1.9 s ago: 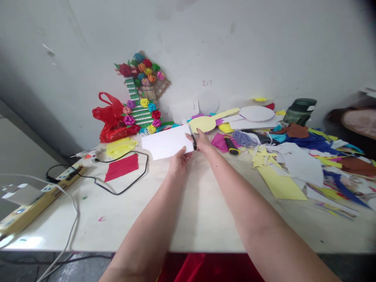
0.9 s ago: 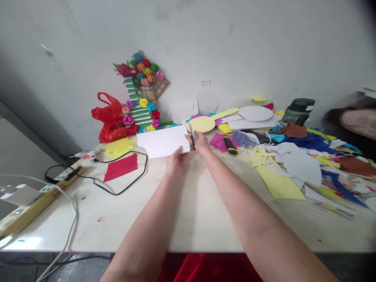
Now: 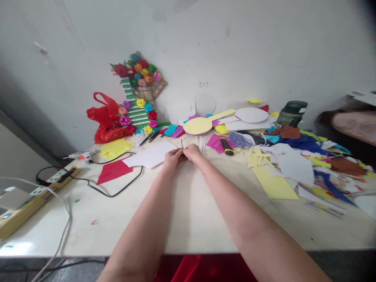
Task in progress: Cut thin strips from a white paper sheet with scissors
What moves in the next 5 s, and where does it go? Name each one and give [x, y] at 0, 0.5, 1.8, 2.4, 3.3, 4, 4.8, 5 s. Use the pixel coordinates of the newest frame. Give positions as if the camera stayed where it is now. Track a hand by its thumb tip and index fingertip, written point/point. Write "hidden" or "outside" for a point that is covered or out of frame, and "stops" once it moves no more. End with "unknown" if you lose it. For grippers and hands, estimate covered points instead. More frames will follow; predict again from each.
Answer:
thin white paper strip: [176, 146] [180, 141] [177, 153] stops
left hand: [184, 150]/[185, 150] [181, 155]/[180, 151] [171, 144]/[171, 146] [167, 146]/[168, 146] [168, 147]/[170, 146] [167, 147]/[169, 148] [177, 149]/[177, 151] [174, 148]/[173, 151]
right hand: [182, 152]/[183, 154] [181, 149]/[180, 148] [176, 151]/[175, 152] [178, 145]/[175, 153] [179, 154]/[179, 158] [181, 156]/[182, 160] [181, 153]/[181, 158] [185, 149]/[182, 158]

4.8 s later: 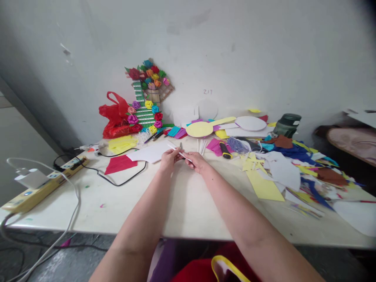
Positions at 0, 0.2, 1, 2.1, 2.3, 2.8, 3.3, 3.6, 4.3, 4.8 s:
left hand: [180, 148]/[179, 150] [177, 147]/[176, 150] [174, 147]/[174, 147] [171, 145]/[172, 148] [169, 145]/[171, 147] [167, 144]/[170, 146] [165, 144]/[168, 146] [164, 144]/[167, 146] [164, 145]/[166, 143] [173, 145]/[174, 145]

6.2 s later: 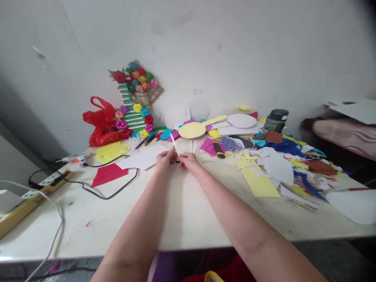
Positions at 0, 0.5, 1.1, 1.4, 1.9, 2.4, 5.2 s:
thin white paper strip: [175, 146] [200, 148] [198, 148] [198, 148] [198, 148] hidden hidden
left hand: [174, 149]/[175, 153] [172, 149]/[173, 152] [171, 149]/[173, 152] [169, 149]/[170, 152] [168, 149]/[170, 152] [150, 150]/[156, 151] unknown
right hand: [178, 157]/[178, 158] [200, 151]/[202, 148] [203, 151]/[201, 150] [204, 152]/[202, 148] [199, 154]/[196, 151] [187, 153]/[185, 147] [159, 166]/[156, 160]

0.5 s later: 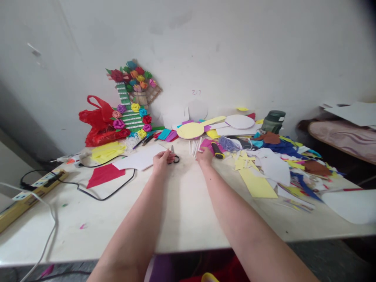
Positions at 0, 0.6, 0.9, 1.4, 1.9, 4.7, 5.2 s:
white paper sheet: [139, 158] [139, 158] [139, 158] [139, 158] [139, 158] hidden [139, 142]
left hand: [170, 149]/[171, 152] [169, 149]/[171, 152] [167, 149]/[168, 152] [166, 149]/[168, 152] [148, 150]/[154, 151] unknown
right hand: [198, 152]/[200, 148] [201, 152]/[199, 151] [202, 152]/[200, 148] [197, 154]/[194, 151] [186, 154]/[183, 147] [157, 167]/[154, 160] [167, 155]/[165, 151]

